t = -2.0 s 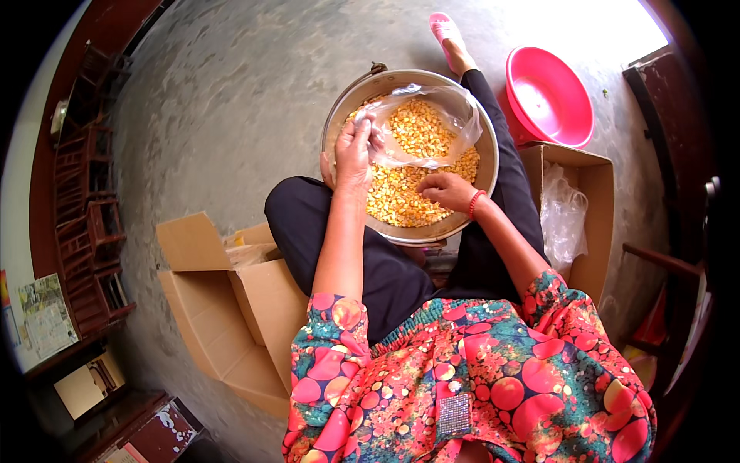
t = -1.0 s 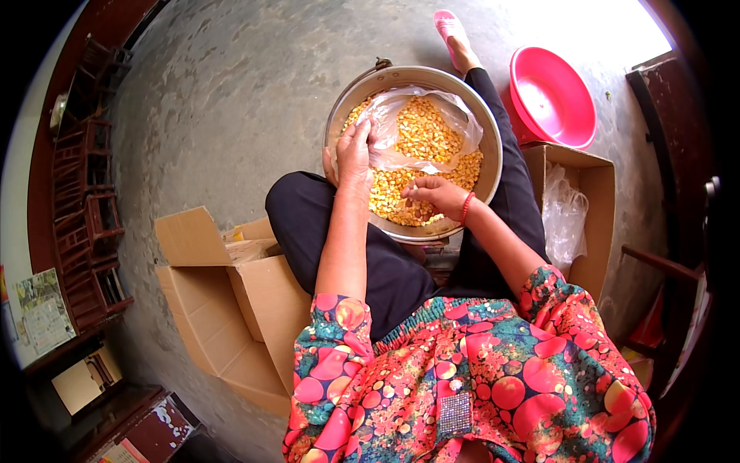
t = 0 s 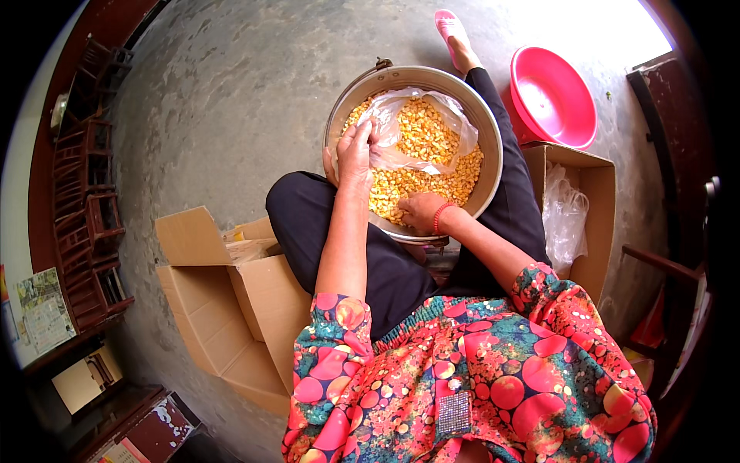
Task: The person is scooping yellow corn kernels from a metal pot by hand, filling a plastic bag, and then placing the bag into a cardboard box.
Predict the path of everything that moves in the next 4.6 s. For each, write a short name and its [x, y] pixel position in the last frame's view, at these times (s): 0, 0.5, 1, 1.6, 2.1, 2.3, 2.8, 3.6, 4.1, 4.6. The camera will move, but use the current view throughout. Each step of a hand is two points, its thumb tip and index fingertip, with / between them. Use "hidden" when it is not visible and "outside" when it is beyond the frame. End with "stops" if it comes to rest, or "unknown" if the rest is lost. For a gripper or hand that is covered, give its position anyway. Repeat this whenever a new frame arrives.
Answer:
clear plastic bag of corn kernels: [422, 131] [422, 130] [422, 130] [422, 131] [418, 123] [414, 131] [410, 137] [409, 189] [427, 204] [442, 169]
right hand: [408, 216]/[404, 210] [421, 174]/[414, 179] [422, 176]/[414, 175] [403, 219]/[402, 216] [421, 149]/[410, 149] [435, 147]/[425, 128] [439, 157]/[433, 159] [403, 203]/[397, 175] [422, 170]/[414, 159] [409, 201]/[405, 195]

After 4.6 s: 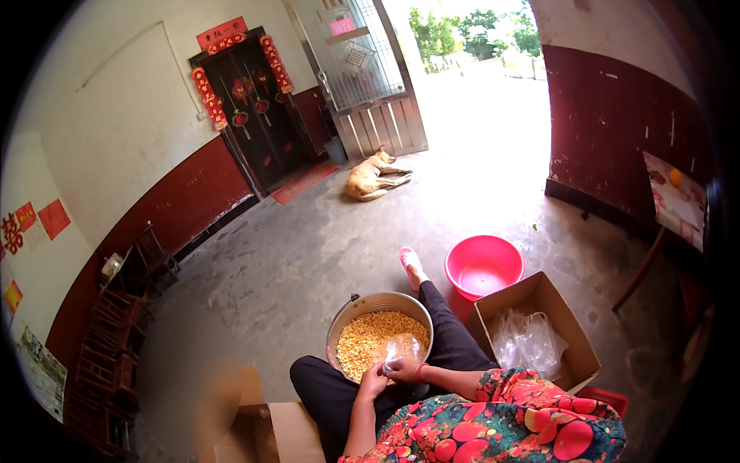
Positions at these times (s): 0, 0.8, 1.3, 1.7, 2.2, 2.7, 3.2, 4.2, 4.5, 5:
clear plastic bag of corn kernels: [401, 351] [399, 350] [398, 349] [396, 357] [398, 360] [399, 359] [393, 366] [400, 366] [406, 362] [385, 362]
left hand: [390, 375]/[389, 362] [397, 378]/[393, 368] [397, 377]/[390, 363] [398, 377]/[385, 355] [397, 372]/[373, 348] [398, 369]/[379, 352] [389, 359]/[391, 357] [405, 369]/[407, 373] [410, 364]/[410, 368] [371, 334]/[380, 342]
right hand: [382, 373]/[381, 373] [392, 373]/[395, 370] [393, 374]/[396, 370] [378, 358]/[377, 360] [370, 358]/[372, 360] [361, 391]/[363, 384] [373, 348]/[376, 352] [409, 346]/[415, 344] [417, 339]/[419, 340] [426, 322]/[424, 328]

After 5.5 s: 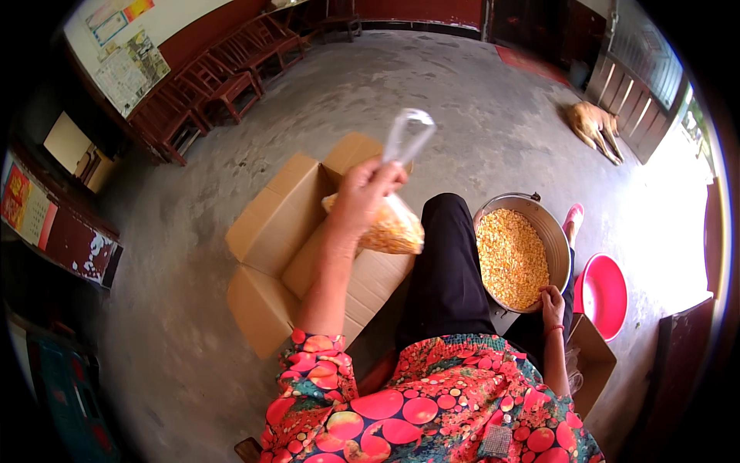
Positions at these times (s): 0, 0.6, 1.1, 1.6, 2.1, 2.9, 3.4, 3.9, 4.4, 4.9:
clear plastic bag of corn kernels: [387, 225] [347, 229] [337, 220] [347, 225] stops
clear plastic bag: hidden hidden hidden hidden hidden hidden hidden [540, 379] [559, 384] [594, 284]
left hand: [396, 165]/[401, 182] [334, 204]/[332, 208] [358, 216]/[357, 212] [381, 157]/[385, 154] [510, 312]/[512, 304] [502, 306]/[500, 301] [501, 306]/[498, 301] [500, 305]/[496, 301] [499, 305]/[497, 300] [518, 282]/[515, 268]
right hand: [544, 290]/[541, 290] [531, 299]/[528, 299] [525, 298]/[523, 298] [519, 298]/[517, 298] [535, 291]/[533, 289] [494, 397]/[493, 398] [526, 374]/[530, 369] [525, 373]/[530, 369] [561, 378]/[560, 376] [561, 319]/[562, 293]

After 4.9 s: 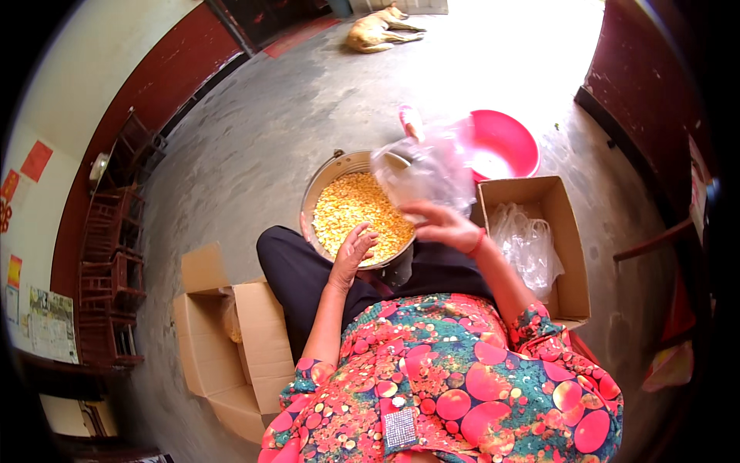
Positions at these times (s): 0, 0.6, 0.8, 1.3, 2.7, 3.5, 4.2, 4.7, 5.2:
clear plastic bag: [425, 174] [359, 219] [364, 216] [384, 227] [371, 221] [404, 232] [385, 231] [387, 228] [398, 224]
left hand: [367, 239]/[365, 226] [358, 234]/[357, 229] [351, 232]/[358, 229] [335, 233]/[337, 222] [338, 232]/[336, 229] [381, 247]/[369, 235] [337, 234]/[340, 225] [337, 230]/[349, 237] [353, 228]/[364, 230]
right hand: [421, 235]/[406, 212] [358, 232]/[359, 227] [377, 214]/[375, 216] [425, 194]/[424, 194] [411, 205]/[410, 204] [427, 194]/[416, 201] [432, 193]/[420, 196] [419, 195]/[413, 189] [382, 246]/[379, 239]

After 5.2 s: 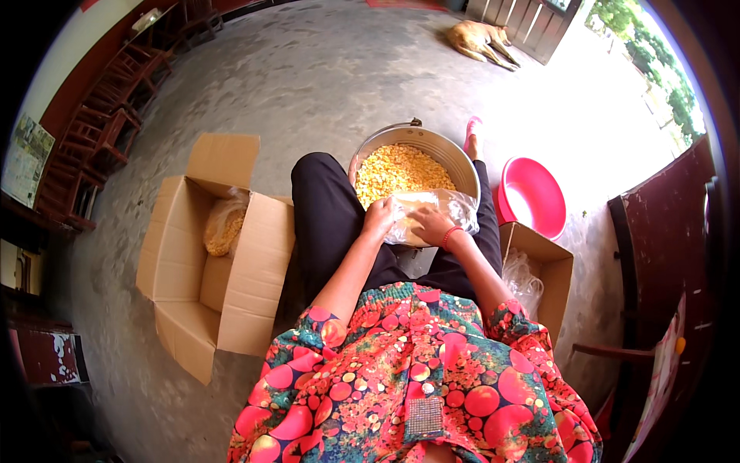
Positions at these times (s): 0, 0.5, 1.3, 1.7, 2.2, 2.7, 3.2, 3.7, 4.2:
clear plastic bag: [435, 215] [432, 217] [455, 204] [451, 209] [428, 215] [432, 207] [450, 202] [442, 200] [429, 210]
left hand: [391, 197]/[398, 204] [394, 199]/[400, 183] [427, 232]/[424, 228] [438, 235]/[437, 214] [405, 220]/[408, 207] [408, 218]/[411, 203] [425, 241]/[428, 236] [417, 243]/[423, 239] [411, 219]/[413, 214]
right hand: [411, 228]/[409, 220] [425, 235]/[425, 233] [367, 180]/[367, 170] [357, 199]/[359, 206] [403, 161]/[398, 168] [428, 221]/[429, 224] [369, 205]/[368, 202] [379, 200]/[378, 207] [426, 190]/[422, 194]

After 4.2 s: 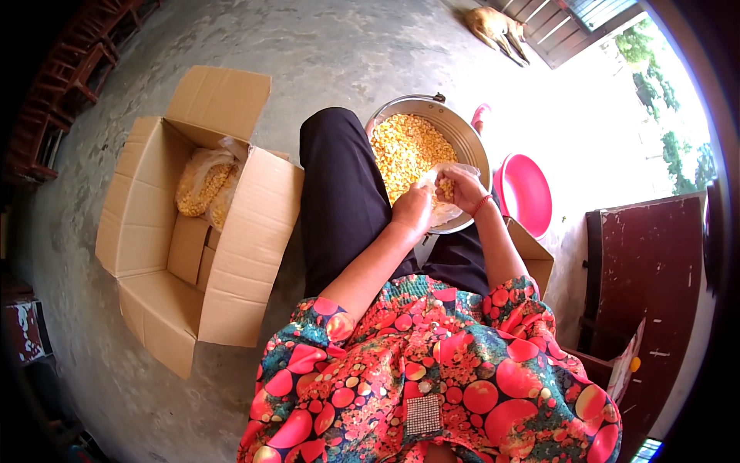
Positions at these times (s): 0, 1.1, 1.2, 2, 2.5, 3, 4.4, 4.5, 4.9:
clear plastic bag: [445, 194] [462, 191] [462, 189] [452, 201] [460, 189] stops
left hand: [425, 201]/[426, 195] [425, 234]/[430, 227] [424, 232]/[429, 226] [425, 218]/[426, 214] [434, 230]/[434, 222] [432, 233]/[442, 216] [435, 230]/[439, 219] [433, 230]/[438, 219] [428, 220]/[425, 215]
right hand: [445, 173]/[439, 176] [382, 179]/[381, 182] [384, 176]/[382, 179] [436, 183]/[433, 187] [372, 188]/[372, 187] [366, 185]/[368, 185] [381, 189]/[381, 184] [376, 194]/[378, 195] [408, 161]/[402, 167]

